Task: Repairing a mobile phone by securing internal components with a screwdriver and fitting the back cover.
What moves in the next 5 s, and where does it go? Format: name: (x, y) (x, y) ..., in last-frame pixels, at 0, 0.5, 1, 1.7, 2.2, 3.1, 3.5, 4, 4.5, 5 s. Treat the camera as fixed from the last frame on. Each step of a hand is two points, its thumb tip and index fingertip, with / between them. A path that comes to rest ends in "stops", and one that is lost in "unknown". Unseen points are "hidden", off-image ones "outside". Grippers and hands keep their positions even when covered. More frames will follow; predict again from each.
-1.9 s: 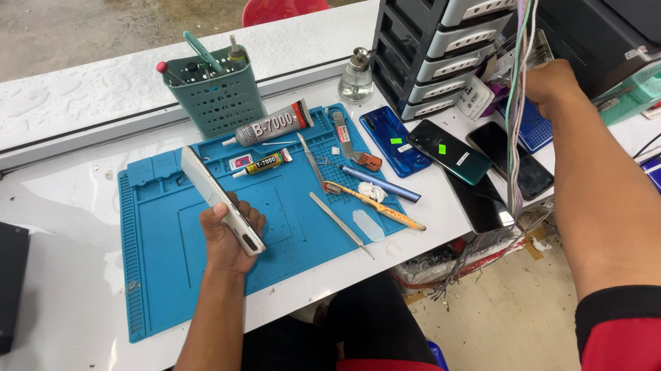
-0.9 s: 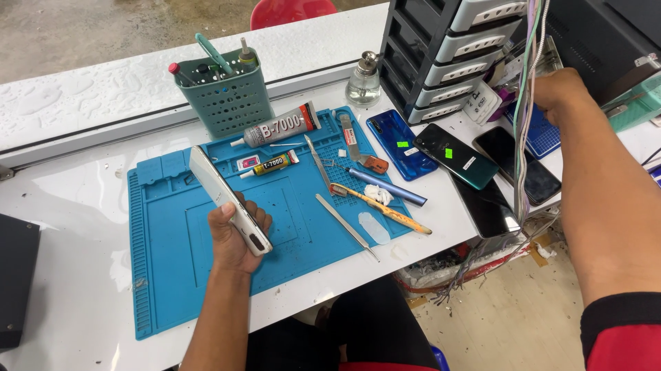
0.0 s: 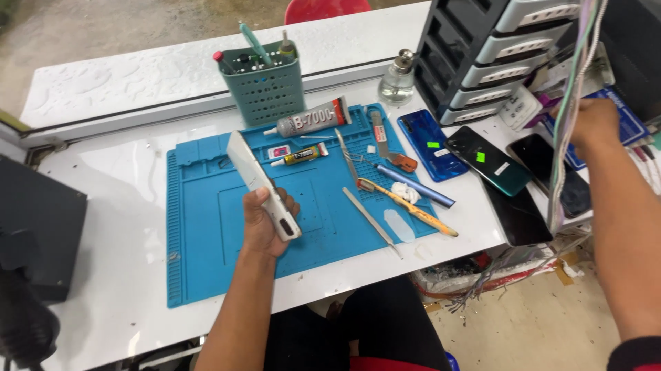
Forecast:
white Oppo smartphone: (262, 185) (262, 184) (269, 182) (275, 183) (280, 182) (279, 182) (283, 185) (282, 186) (297, 195) (292, 194)
left hand: (268, 189)/(269, 196) (271, 185)/(272, 188) (288, 184)/(284, 181) (297, 183)/(288, 183) (302, 184)/(291, 182) (303, 185)/(290, 183) (307, 189)/(293, 189) (305, 189)/(292, 188) (314, 203)/(308, 197) (307, 200)/(304, 197)
right hand: (552, 116)/(553, 113) (532, 125)/(516, 130) (343, 221)/(338, 217) (331, 216)/(327, 211) (320, 218)/(323, 217) (322, 217)/(325, 212) (323, 214)/(323, 212) (321, 227)/(324, 217) (315, 246)/(320, 240) (303, 232)/(312, 238)

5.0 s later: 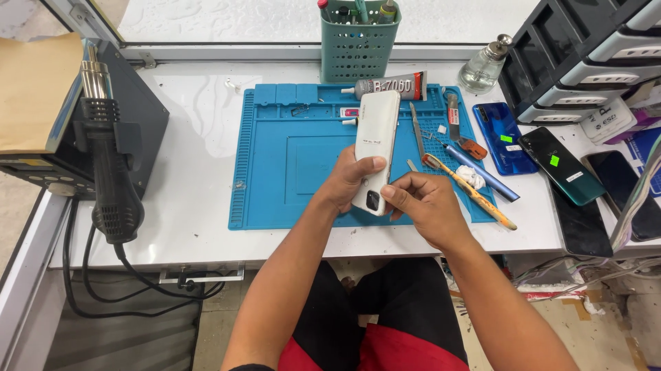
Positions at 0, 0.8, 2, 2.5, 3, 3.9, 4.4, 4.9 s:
white Oppo smartphone: (375, 151) (378, 149) (365, 164) (360, 164) (361, 167) (366, 157) stops
left hand: (388, 160)/(382, 158) (395, 161)/(384, 155) (367, 141)/(358, 130) (360, 138)/(356, 135) (367, 143)/(357, 133) (382, 153)/(366, 137) (379, 149)/(363, 137) (377, 149)/(360, 135)
right hand: (381, 188)/(383, 197) (387, 182)/(392, 181) (358, 200)/(381, 211) (354, 203)/(370, 212) (352, 205)/(368, 212) (358, 204)/(382, 204) (370, 193)/(381, 203) (430, 186)/(443, 173)

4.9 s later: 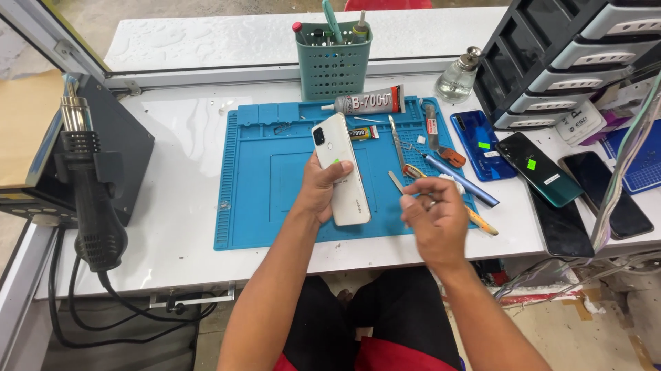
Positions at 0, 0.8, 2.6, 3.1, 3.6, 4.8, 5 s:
left hand: (355, 164)/(339, 150) (345, 161)/(336, 144) (338, 165)/(329, 148) (339, 165)/(329, 147) (339, 166)/(328, 147) (337, 161)/(326, 153) (339, 161)/(328, 153)
right hand: (408, 197)/(419, 184) (610, 183)/(621, 179) (650, 131)/(622, 99) (626, 116)/(640, 120) (623, 122)/(639, 129) (531, 126)/(531, 105) (440, 154)/(440, 147)

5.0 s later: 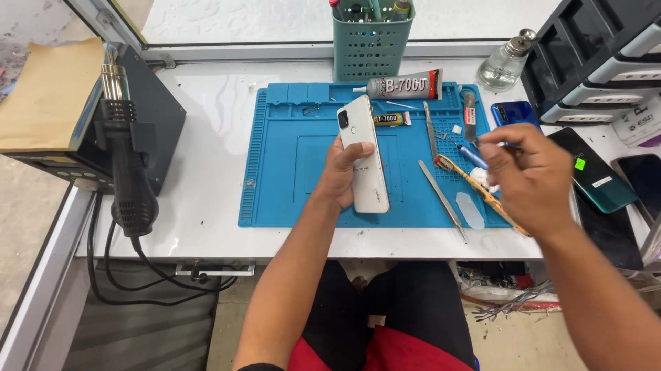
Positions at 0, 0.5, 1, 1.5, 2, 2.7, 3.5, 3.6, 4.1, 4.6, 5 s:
white Oppo smartphone: (364, 155) (369, 160) (370, 158) (374, 159) (375, 160) (377, 160) (377, 160) (378, 160) (379, 161) stops
left hand: (374, 145)/(362, 137) (385, 152)/(371, 138) (387, 150)/(373, 137) (387, 150)/(375, 137) (390, 150)/(377, 136) (393, 150)/(379, 137) (393, 151)/(379, 139) (394, 151)/(379, 138) (394, 152)/(379, 140) stops
right hand: (486, 145)/(487, 137) (408, 164)/(399, 159) (407, 168)/(406, 159) (404, 162)/(403, 162) (401, 158)/(400, 158) (405, 161)/(402, 159) (408, 159)/(407, 157) (408, 159)/(408, 157) (409, 159)/(408, 157) (406, 160)/(408, 154) (402, 162)/(404, 158)

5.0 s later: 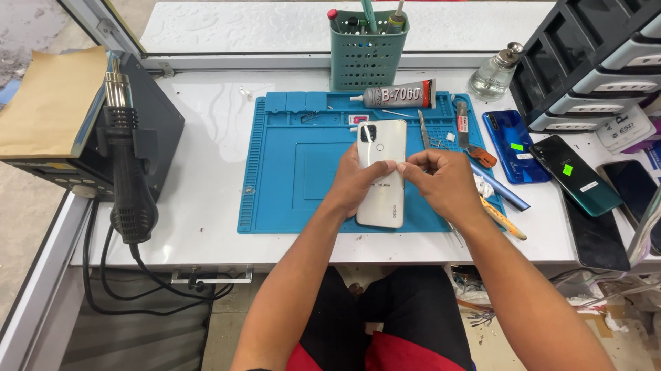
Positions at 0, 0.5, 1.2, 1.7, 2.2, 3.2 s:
white Oppo smartphone: (381, 173) (376, 175) (374, 179) (364, 174) (354, 171) (379, 197)
left hand: (396, 162)/(381, 151) (389, 164)/(378, 152) (380, 166)/(385, 157) (370, 153)/(366, 151) (338, 133)/(355, 153) (415, 138)/(417, 129)
right hand: (401, 170)/(403, 166) (389, 183)/(396, 167) (385, 166)/(388, 178) (367, 191)/(373, 182) (368, 187)/(358, 174) (362, 215)/(395, 182)

